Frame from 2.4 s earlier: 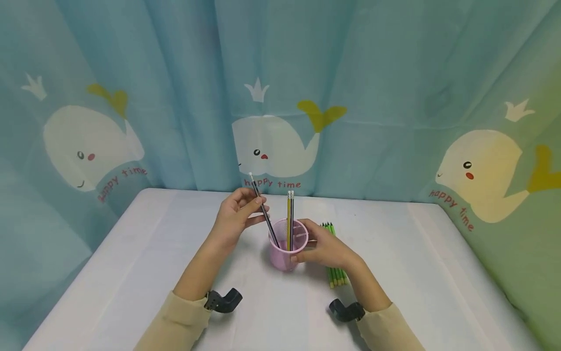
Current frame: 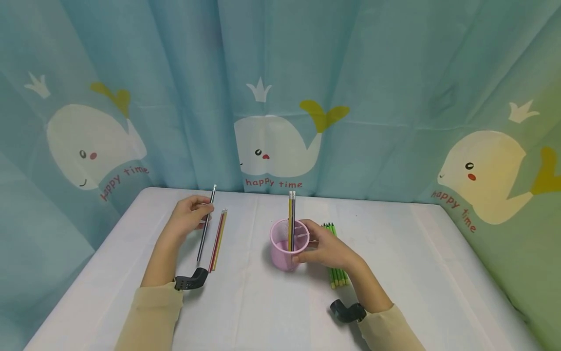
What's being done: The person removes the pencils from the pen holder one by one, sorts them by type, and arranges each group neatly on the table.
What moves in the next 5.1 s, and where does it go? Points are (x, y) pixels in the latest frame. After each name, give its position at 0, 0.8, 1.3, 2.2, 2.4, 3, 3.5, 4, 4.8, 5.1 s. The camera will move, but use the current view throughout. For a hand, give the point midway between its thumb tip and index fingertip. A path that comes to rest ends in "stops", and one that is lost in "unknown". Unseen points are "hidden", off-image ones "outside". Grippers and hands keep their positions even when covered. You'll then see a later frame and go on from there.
dark blue striped pencil: (207, 223) (207, 233) (208, 236) (214, 241) stops
yellow striped pencil: (290, 222) (290, 222) (290, 222) (290, 222) (290, 222) (290, 222) (288, 221) (277, 212) (269, 205) (264, 201)
left hand: (211, 203) (211, 215) (212, 217) (230, 205) (244, 203) (279, 214) (289, 220) (276, 207) (268, 198) (264, 194)

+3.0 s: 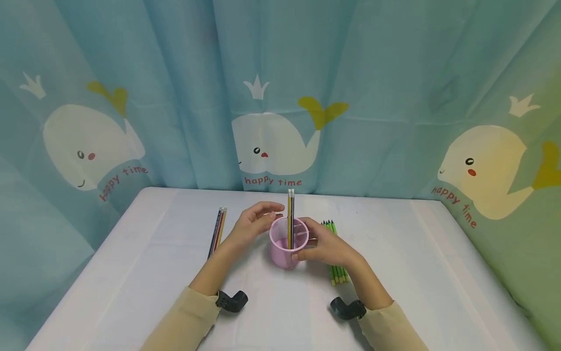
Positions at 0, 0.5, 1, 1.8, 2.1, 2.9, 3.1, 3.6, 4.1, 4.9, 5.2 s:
yellow striped pencil: (289, 220) (287, 219) (276, 211) (268, 203) (263, 199) (250, 198) (245, 197) (223, 191) (216, 196) (204, 215) (202, 223)
left hand: (278, 212) (288, 218) (275, 206) (267, 197) (262, 192) (248, 183) (246, 183) (221, 175) (215, 180) (208, 196) (207, 203)

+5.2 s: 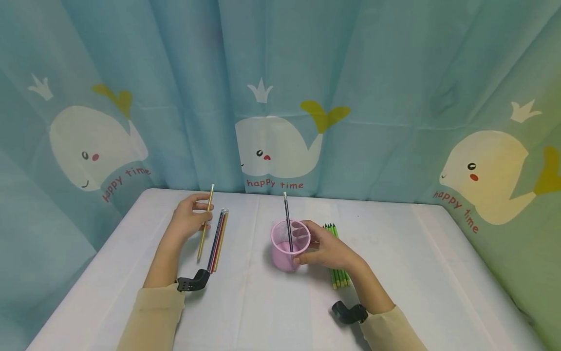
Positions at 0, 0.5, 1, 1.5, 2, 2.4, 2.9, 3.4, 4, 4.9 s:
yellow striped pencil: (205, 224) (205, 231) (213, 238) stops
black and silver striped pencil: (288, 223) (288, 223) (288, 223) (288, 223) (288, 223) (288, 223) (288, 223) (288, 223) (282, 218) (270, 208)
left hand: (209, 204) (210, 213) (208, 217) (215, 210) (237, 200) (265, 208) (287, 223) (292, 227) (284, 215) (270, 202)

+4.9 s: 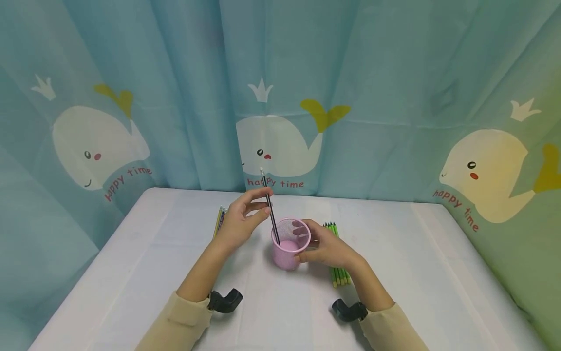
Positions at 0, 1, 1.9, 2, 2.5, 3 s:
black and silver striped pencil: (271, 207) (255, 203) (244, 203) (241, 204) (238, 223) (232, 236)
left hand: (271, 201) (257, 191) (244, 189) (242, 190) (242, 205) (237, 215)

